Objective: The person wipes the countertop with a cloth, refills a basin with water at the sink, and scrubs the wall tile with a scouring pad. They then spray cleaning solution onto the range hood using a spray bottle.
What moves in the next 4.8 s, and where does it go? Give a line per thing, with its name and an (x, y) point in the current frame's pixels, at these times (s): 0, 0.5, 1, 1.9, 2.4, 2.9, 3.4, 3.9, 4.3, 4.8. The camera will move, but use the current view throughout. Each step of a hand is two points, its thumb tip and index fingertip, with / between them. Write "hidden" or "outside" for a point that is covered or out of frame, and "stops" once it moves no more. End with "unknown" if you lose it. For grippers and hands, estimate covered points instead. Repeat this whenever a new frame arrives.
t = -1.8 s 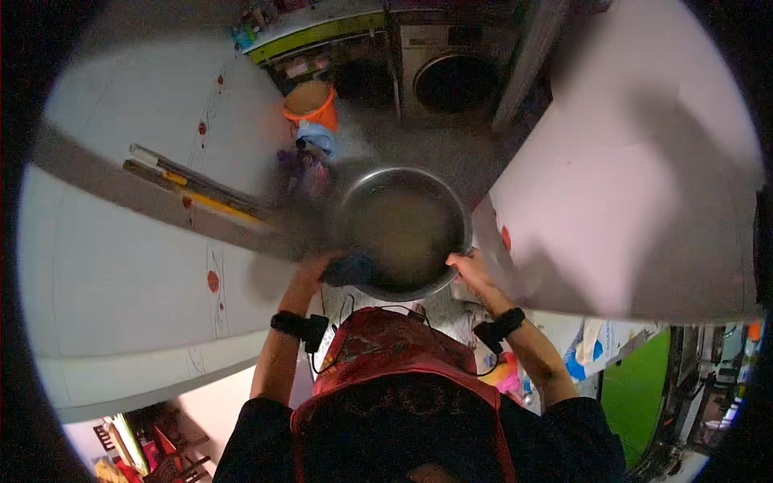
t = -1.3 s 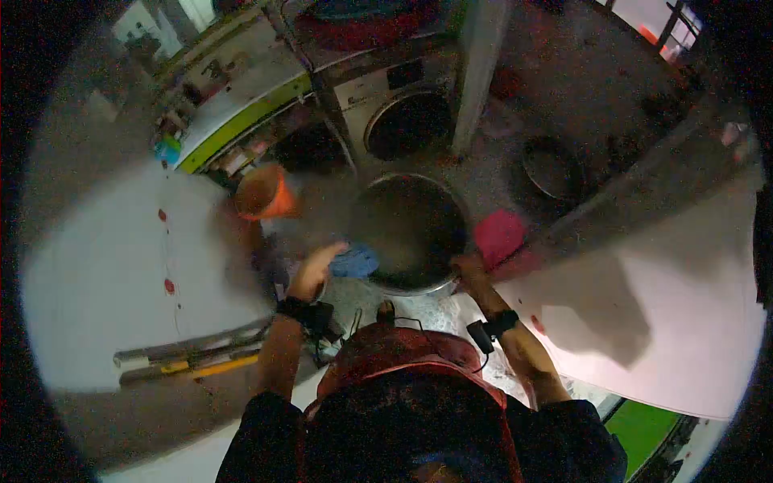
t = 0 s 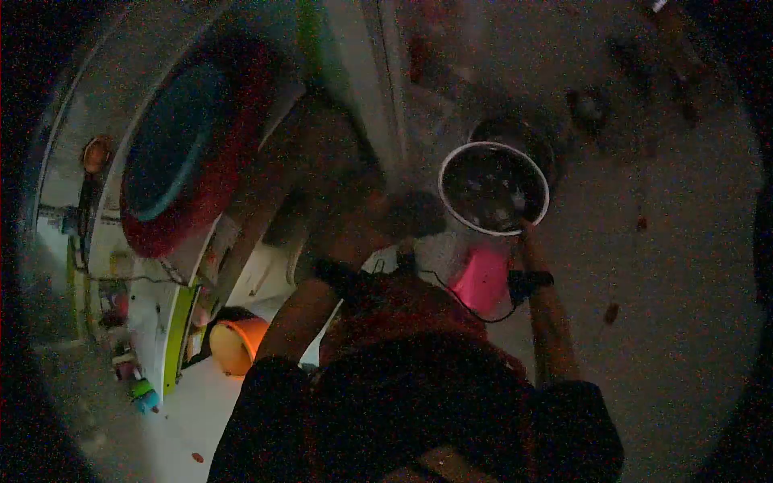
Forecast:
stainless steel basin: (493, 188) (500, 121) (460, 41) (529, 237) (399, 381) outside (440, 481) outside outside (637, 441)
blue cleaning cloth: (413, 215) (456, 195) (468, 166) (511, 278) (421, 406) outside (442, 471) (661, 240) stops
left hand: (404, 220)/(408, 201) (441, 184)/(448, 185) (459, 165)/(458, 159) (491, 255)/(478, 245) (412, 401)/(406, 387) outside (452, 480)/(450, 482) outside outside/(561, 476) (625, 442)/(623, 441)
right hand: (520, 223)/(521, 222) (525, 128)/(527, 125) (470, 35)/(469, 24) (469, 182)/(461, 175) (383, 393)/(376, 385) (393, 482)/(389, 480) outside outside outside (627, 458)/(627, 457)

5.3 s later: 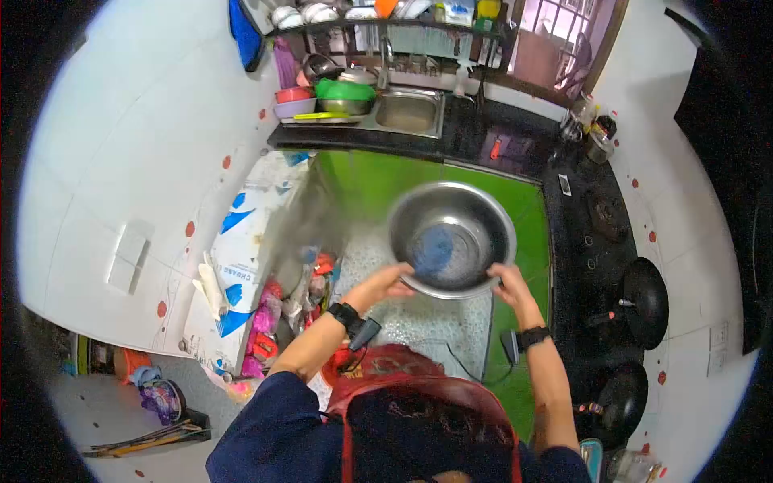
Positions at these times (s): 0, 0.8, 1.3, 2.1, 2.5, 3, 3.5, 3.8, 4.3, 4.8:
stainless steel basin: (451, 239) (421, 108) (413, 97) (405, 93) (405, 94) (405, 98) (406, 100) stops
left hand: (410, 266)/(413, 272) (377, 102)/(379, 106) (383, 67)/(383, 67) (384, 75)/(382, 76) stops
right hand: (489, 266)/(492, 269) (451, 123)/(456, 123) (440, 103)/(443, 102) (429, 101)/(433, 101) (429, 102)/(433, 102) (428, 104)/(432, 107) (429, 108)/(432, 110) stops

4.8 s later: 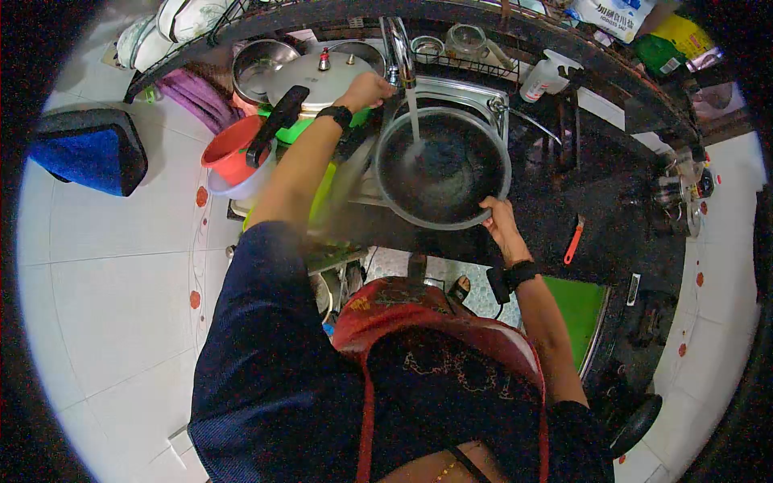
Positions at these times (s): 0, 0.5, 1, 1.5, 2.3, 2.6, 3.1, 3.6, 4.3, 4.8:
stainless steel basin: (442, 168) (444, 167) (446, 167) (445, 167) (449, 168) (455, 177) (445, 257) (320, 344) (260, 321) (251, 321)
left hand: (390, 90)/(391, 91) (386, 89)/(393, 89) (388, 94)/(393, 89) (387, 93)/(387, 88) (390, 90)/(390, 74) (392, 173)/(394, 169) (399, 311)/(405, 305) (315, 399)/(317, 390) (258, 371)/(251, 360) (252, 418)/(244, 420)
right hand: (484, 199)/(491, 202) (484, 199)/(491, 202) (486, 199)/(493, 202) (487, 199)/(492, 201) (487, 202)/(492, 206) (497, 210)/(504, 209) (513, 254)/(514, 248) (369, 336)/(371, 330) (285, 307)/(284, 302) (265, 303)/(272, 297)

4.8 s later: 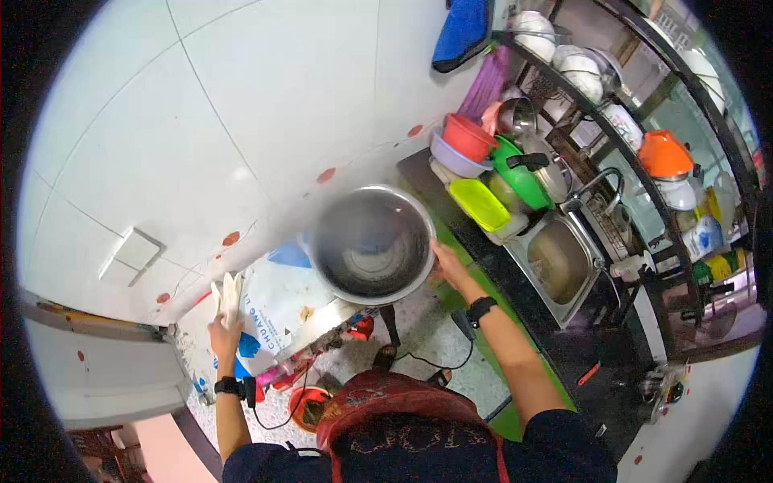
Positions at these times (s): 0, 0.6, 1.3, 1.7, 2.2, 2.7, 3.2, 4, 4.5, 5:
white rubber gloves: (227, 301) (232, 306) (482, 365) (527, 288) (510, 119) (510, 95) hidden hidden hidden hidden
left hand: (240, 318)/(225, 312) (231, 331)/(226, 333) (520, 367)/(517, 346) (486, 331)/(482, 314) (317, 341)/(319, 334) (327, 371)/(328, 367) (310, 341)/(310, 337) (342, 314)/(348, 313) (503, 390)/(497, 386) outside/(538, 481)
right hand: (432, 242)/(425, 245) (462, 297)/(457, 290) (521, 382)/(531, 366) (553, 290)/(552, 278) (532, 90)/(534, 97) (522, 73)/(527, 75) (524, 78)/(518, 77) (540, 371)/(541, 359) (509, 463)/(511, 461) outside

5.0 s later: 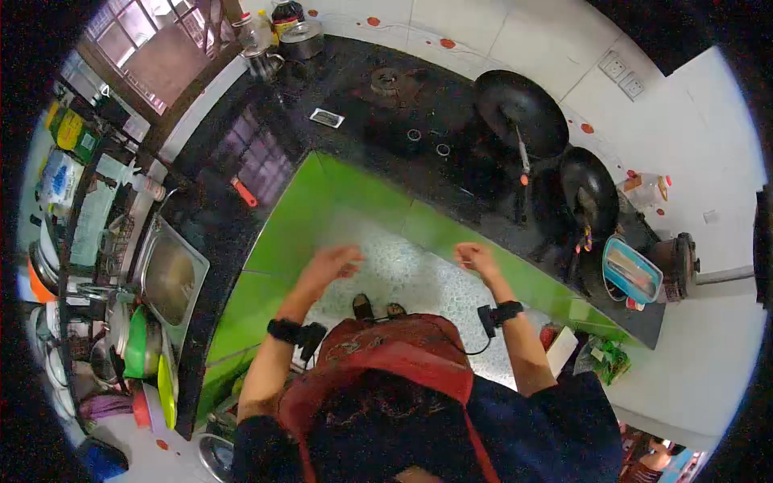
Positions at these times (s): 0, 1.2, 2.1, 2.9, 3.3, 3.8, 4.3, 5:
black wok with spatula: (521, 115) (523, 113) (390, 56) stops
left hand: (351, 251)/(356, 246) (515, 199)/(500, 190) (385, 109)/(387, 113) (321, 127)/(327, 133) (234, 309)/(239, 304) (244, 394)/(247, 388) (242, 376)/(246, 368) (198, 391)/(203, 383)
right hand: (463, 248)/(458, 247) (512, 178)/(515, 184) (381, 115)/(384, 118) (370, 100)/(352, 110) (314, 204)/(316, 207) (260, 304)/(258, 302) (265, 303)/(265, 303) (178, 304)/(178, 305)

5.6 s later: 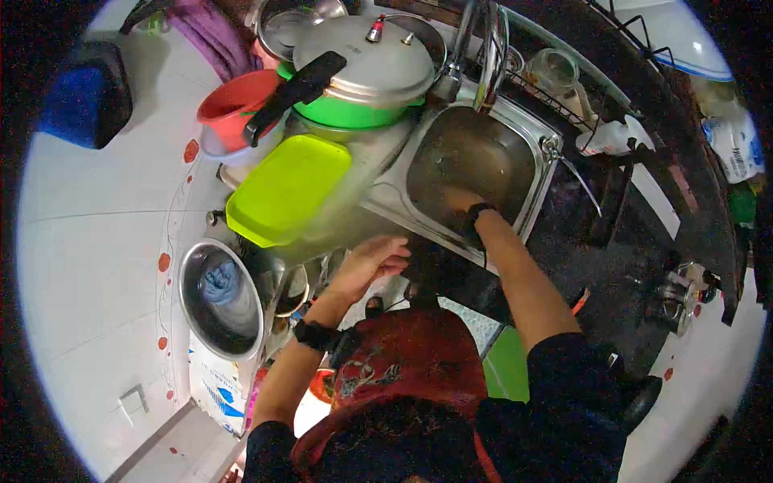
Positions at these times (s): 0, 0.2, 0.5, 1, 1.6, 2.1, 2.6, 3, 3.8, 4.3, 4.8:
white spray bottle: (610, 138) (610, 138) (610, 138) (610, 138) (590, 148) (627, 189) (508, 254) (506, 253) (504, 240) (504, 247) (488, 259)
left hand: (395, 238)/(404, 241) (415, 218)/(422, 222) (417, 216)/(423, 221) (446, 217)/(450, 223) (429, 211)/(434, 215) (464, 243)/(467, 231) (483, 292)/(495, 231) (480, 283)/(482, 232) (488, 271)/(485, 234) (490, 282)/(486, 241) (476, 294)/(477, 263)
right hand: (443, 198)/(446, 192) (458, 168)/(463, 162) (463, 190)/(467, 186) (507, 184)/(499, 176) (608, 137)/(617, 140) (617, 185)/(636, 179) (497, 282)/(513, 225) (523, 263)/(533, 204) (515, 202)/(516, 199) (522, 200)/(516, 208) (501, 206)/(496, 212)

